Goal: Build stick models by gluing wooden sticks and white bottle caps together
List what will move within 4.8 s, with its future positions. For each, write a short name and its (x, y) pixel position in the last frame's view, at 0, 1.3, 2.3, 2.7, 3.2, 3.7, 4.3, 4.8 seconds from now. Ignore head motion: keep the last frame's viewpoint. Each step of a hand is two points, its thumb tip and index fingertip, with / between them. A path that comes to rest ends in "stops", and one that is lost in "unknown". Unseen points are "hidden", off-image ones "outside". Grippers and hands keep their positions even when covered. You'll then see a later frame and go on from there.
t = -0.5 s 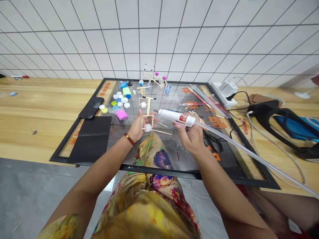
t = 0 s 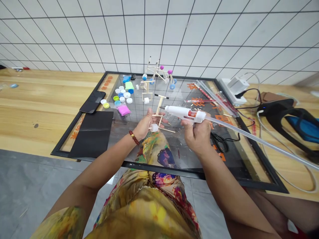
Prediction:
white hot glue gun: (186, 115) (183, 116) (183, 117) (183, 118) (186, 116) (182, 119) (186, 117) (180, 119)
left hand: (151, 105)/(167, 115) (150, 104)/(161, 110) (147, 105)/(166, 116) (149, 105)/(166, 117) (152, 107)/(167, 119) (148, 106)/(166, 117) (152, 106)/(167, 120) (148, 105)/(165, 116)
right hand: (184, 121)/(183, 118) (181, 123)/(185, 115) (179, 124)/(183, 116) (179, 124)/(183, 117) (180, 123)/(187, 115) (178, 125)/(183, 118) (179, 123)/(185, 115) (177, 125)/(182, 118)

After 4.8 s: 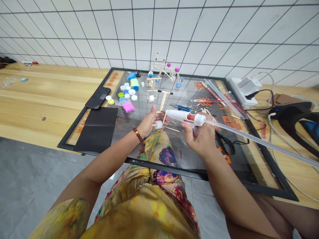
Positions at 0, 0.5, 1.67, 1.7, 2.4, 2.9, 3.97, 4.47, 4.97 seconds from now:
stick frame with white bottle cap: (161, 112) (163, 113) (163, 112) (163, 112) (163, 113) (162, 112) (160, 109) (152, 102) (148, 99)
white hot glue gun: (186, 118) (190, 116) (190, 116) (190, 116) (190, 116) (189, 117) (193, 113) (247, 107) (240, 117)
left hand: (154, 102)/(170, 115) (157, 104)/(172, 118) (156, 103)/(172, 117) (156, 103)/(172, 117) (157, 103)/(172, 117) (155, 103)/(171, 117) (155, 101)/(168, 111) (160, 107)/(151, 101) unknown
right hand: (182, 124)/(188, 117) (183, 122)/(189, 116) (184, 123)/(189, 116) (184, 123)/(189, 117) (183, 123)/(189, 116) (183, 124)/(190, 118) (188, 120)/(191, 113) (231, 110)/(244, 105) (231, 122)/(238, 120)

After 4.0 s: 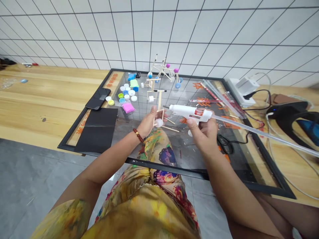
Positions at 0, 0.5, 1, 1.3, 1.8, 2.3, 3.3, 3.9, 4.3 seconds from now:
stick frame with white bottle cap: (159, 110) (152, 103) (148, 100) (146, 98) (150, 97) (151, 100) (152, 101) (148, 99) (146, 98)
wooden stick: (171, 129) (171, 129) (171, 129) (171, 129) (171, 129) (177, 108) (182, 107) (184, 86) (172, 70)
white hot glue gun: (192, 114) (245, 107) (238, 117) (240, 118) stops
left hand: (155, 102)/(167, 111) (160, 108)/(151, 101) unknown
right hand: (187, 120)/(191, 113) (230, 110)/(242, 105) (230, 122)/(237, 119) (229, 125)/(243, 123) (188, 132)/(186, 130) (181, 116)/(178, 114) (180, 110)/(185, 109) (184, 92)/(188, 92) (174, 74)/(179, 77)

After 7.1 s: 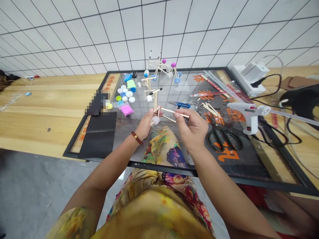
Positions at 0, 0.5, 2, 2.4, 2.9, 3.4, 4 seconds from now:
wooden stick: (175, 113) (177, 110) (176, 112) (175, 112) (173, 111) (174, 111) (171, 107)
left hand: (153, 106)/(162, 108) (158, 113)/(164, 112) (165, 121)/(165, 109) (165, 121)/(165, 110) (162, 118)/(160, 105) (164, 119)/(162, 109) (157, 111)/(161, 109)
right hand: (176, 115)/(174, 113) (180, 111)/(177, 110) (171, 114)/(175, 111) (173, 113)/(176, 109) (174, 113)/(175, 109) (174, 111)/(175, 110) (177, 112)/(177, 105)

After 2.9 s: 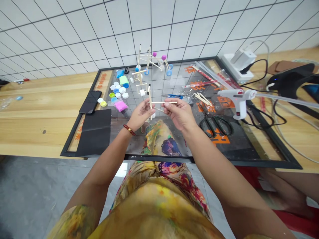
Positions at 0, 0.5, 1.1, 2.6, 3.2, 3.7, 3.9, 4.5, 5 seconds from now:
wooden stick: (164, 102) (165, 102) (162, 99) (161, 103) (160, 101) (158, 103) (159, 103) stops
left hand: (155, 110)/(153, 99) (156, 111)/(155, 102) (149, 104)/(154, 103) (156, 120)/(154, 100) (148, 114)/(154, 104) (149, 108)/(153, 102) (150, 109)/(153, 102) (150, 111)/(155, 102) (151, 111)/(155, 101)
right hand: (164, 104)/(167, 100) (164, 102)/(167, 102) (167, 102)/(168, 96) (167, 101)/(166, 99) (165, 102)/(165, 99) (160, 106)/(160, 104) (162, 105)/(161, 103) (162, 104)/(163, 103) (164, 102)/(165, 102)

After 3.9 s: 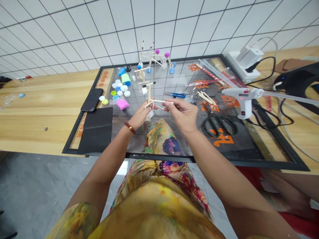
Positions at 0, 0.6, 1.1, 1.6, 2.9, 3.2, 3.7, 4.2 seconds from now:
left hand: (152, 107)/(156, 100) (152, 109)/(157, 101) (153, 110)/(157, 99) (157, 109)/(153, 93) (153, 116)/(153, 98) (152, 115)/(153, 99) stops

